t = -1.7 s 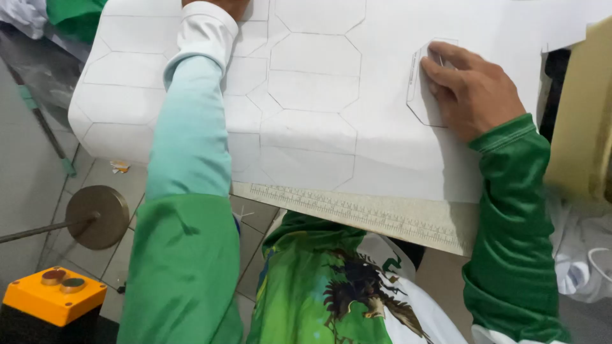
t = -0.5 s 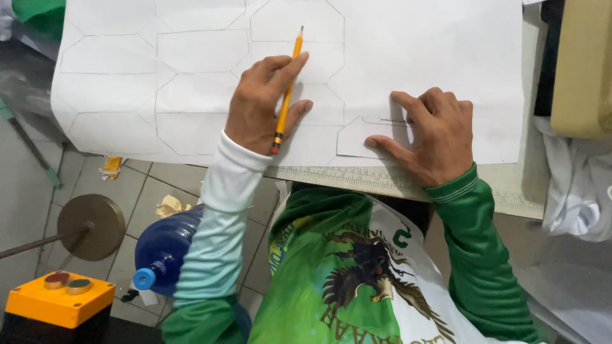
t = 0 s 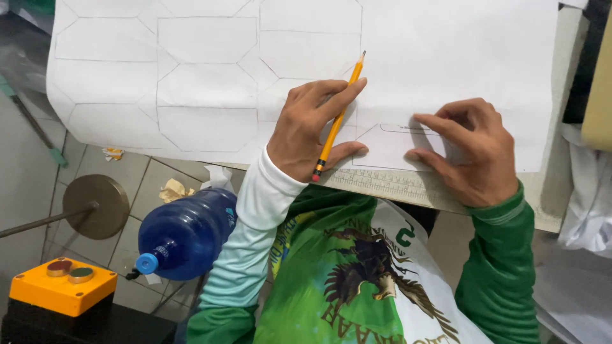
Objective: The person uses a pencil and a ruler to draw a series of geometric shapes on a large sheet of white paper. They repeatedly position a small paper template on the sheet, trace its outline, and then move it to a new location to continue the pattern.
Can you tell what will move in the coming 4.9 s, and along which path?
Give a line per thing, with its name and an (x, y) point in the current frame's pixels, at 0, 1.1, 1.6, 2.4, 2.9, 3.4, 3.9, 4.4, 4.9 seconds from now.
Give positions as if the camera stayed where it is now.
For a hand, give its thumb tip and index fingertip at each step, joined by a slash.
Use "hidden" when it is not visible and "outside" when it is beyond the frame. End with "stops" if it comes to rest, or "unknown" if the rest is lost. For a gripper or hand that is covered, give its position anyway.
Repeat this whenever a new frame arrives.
yellow pencil: (339, 117) (330, 109) (329, 109) (336, 109) stops
small paper template: (400, 146) (407, 147) (427, 131) (408, 148) (405, 144) stops
left hand: (370, 148)/(360, 84) (356, 121)/(351, 76) (348, 114)/(349, 75) (367, 138)/(354, 76) (362, 122)/(354, 75) (366, 130)/(354, 74) stops
right hand: (408, 149)/(418, 114) (422, 149)/(440, 129) (434, 147)/(438, 137) (420, 154)/(431, 136) (408, 154)/(425, 138) (406, 154)/(422, 139) (417, 152)/(424, 138) (430, 143)/(426, 134) (432, 141)/(425, 133)

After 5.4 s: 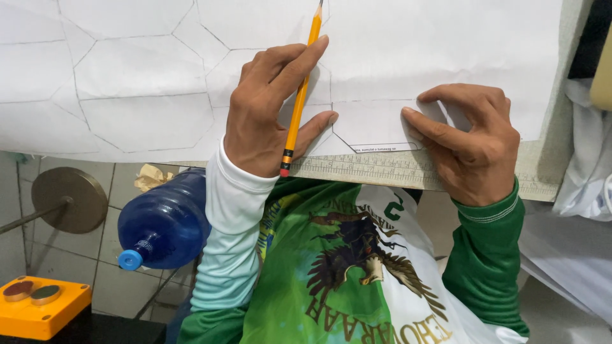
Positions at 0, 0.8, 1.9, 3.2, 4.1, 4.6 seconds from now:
yellow pencil: (303, 88) (302, 88) (303, 89) (385, 151) (436, 143) (454, 149)
small paper template: (382, 125) (382, 126) (381, 127) (395, 126) stops
left hand: (338, 110)/(320, 45) (338, 112)/(319, 44) (337, 112)/(319, 45) (385, 128)/(414, 113) (388, 139)/(402, 134) (402, 171)/(419, 127)
right hand: (423, 116)/(408, 112) (423, 119)/(405, 117) (428, 122)/(393, 117) (433, 118)/(404, 127) (436, 149)/(442, 117) (448, 144)/(421, 116)

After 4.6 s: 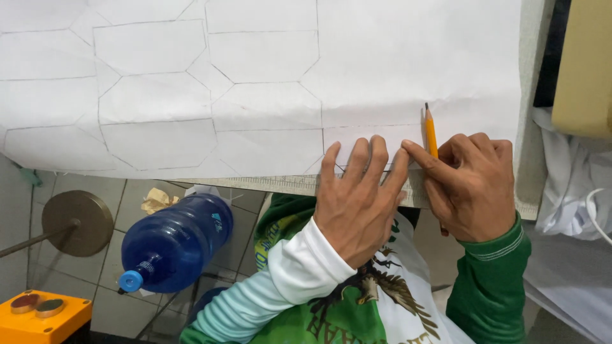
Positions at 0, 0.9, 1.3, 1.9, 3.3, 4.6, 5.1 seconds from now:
yellow pencil: (436, 168) (570, 136) (444, 115) (415, 112) (510, 129) (475, 194) (472, 209)
left hand: (389, 187)/(401, 147) (424, 220)/(399, 153) (420, 227)/(399, 152) (421, 230)/(399, 160) (417, 230)/(402, 150) (411, 228)/(404, 149) (411, 229)/(405, 150)
right hand: (432, 164)/(404, 139) (557, 161)/(540, 126) (383, 122)/(376, 111) (361, 119)/(353, 112) (450, 127)/(452, 113) (452, 162)/(458, 149) (446, 177)/(450, 163)

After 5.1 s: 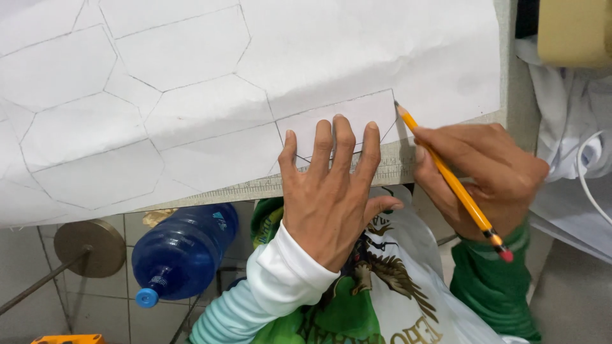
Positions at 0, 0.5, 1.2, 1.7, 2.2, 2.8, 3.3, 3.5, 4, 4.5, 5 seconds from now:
yellow pencil: (452, 181) (452, 151) (420, 143) (423, 141) (466, 163) (439, 216) (425, 208) (414, 218) (455, 208) (442, 205) (481, 251)
small paper template: (338, 127) (339, 127) (357, 127) (365, 125) (379, 118) (386, 118) (392, 116) (394, 113) (394, 108) (395, 108) (395, 103)
left hand: (397, 206)/(370, 126) (398, 192)/(371, 126) (357, 126)/(354, 122) (363, 133)/(341, 130) (366, 139)/(338, 126) (364, 147)/(336, 140) (366, 146)/(339, 145) (372, 158)/(351, 148) (369, 149)/(353, 151) stops
right hand: (419, 149)/(421, 132) (424, 132)/(422, 104) (382, 121)/(391, 113) (385, 122)/(393, 114) (432, 143)/(441, 112) (422, 179)/(429, 170) (415, 170)/(418, 162) (398, 176)/(401, 169) (425, 154)/(426, 152) (419, 150)/(417, 143) (422, 201)/(422, 200)

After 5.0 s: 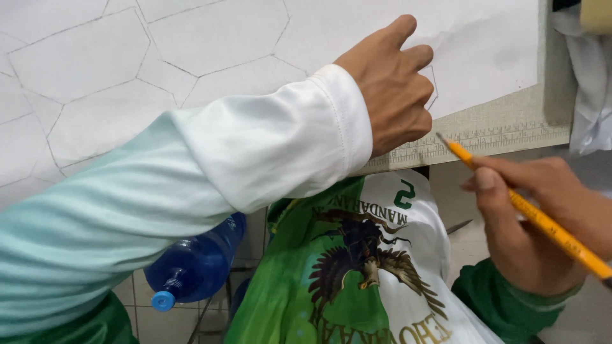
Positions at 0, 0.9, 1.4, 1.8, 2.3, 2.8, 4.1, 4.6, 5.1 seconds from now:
yellow pencil: (535, 215) (415, 194) (516, 254) (526, 139) (488, 93) (415, 43) outside outside outside
small paper template: (428, 76) (432, 77) (430, 81) (395, 107) (410, 62) (388, 25) (394, 8) (381, 19) (372, 40)
left hand: (401, 128)/(386, 129) (401, 126)/(392, 121) (405, 119)/(384, 121) (383, 110)/(388, 102) (310, 95)/(287, 57) (305, 106)/(287, 62) (297, 82)/(285, 50) (326, 33)/(327, 15) (335, 59)/(324, 42)
right hand: (472, 169)/(464, 172) (369, 164)/(365, 164) (489, 242)/(471, 213) (473, 132)/(481, 103) (437, 89)/(463, 64) (395, 72)/(369, 35) (396, 9)/outside (388, 16)/outside (415, 44)/outside

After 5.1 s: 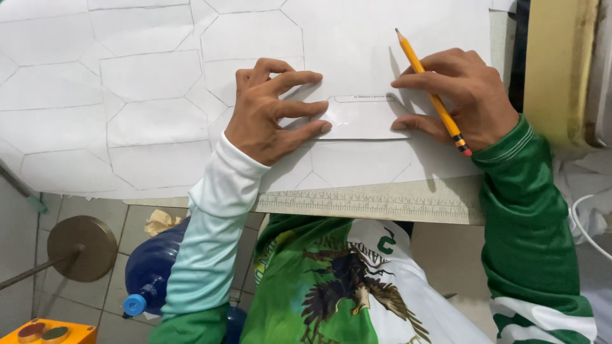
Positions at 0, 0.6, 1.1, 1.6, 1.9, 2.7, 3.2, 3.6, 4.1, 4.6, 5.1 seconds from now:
left hand: (331, 125)/(325, 112) (323, 127)/(324, 110) (323, 127)/(324, 113) (320, 130)/(321, 115) (320, 131)/(321, 115) (319, 132)/(322, 117) (320, 134)/(321, 117) (320, 134)/(322, 117) (321, 129)/(322, 115) (321, 128)/(321, 120) (367, 106)/(349, 104)
right hand: (395, 126)/(396, 84) (402, 131)/(398, 92) (403, 127)/(398, 92) (404, 124)/(397, 89) (406, 127)/(398, 88) (408, 126)/(399, 87) (406, 125)/(400, 86) (407, 124)/(402, 86) (401, 123)/(400, 87) (405, 123)/(396, 96) (406, 119)/(396, 97)

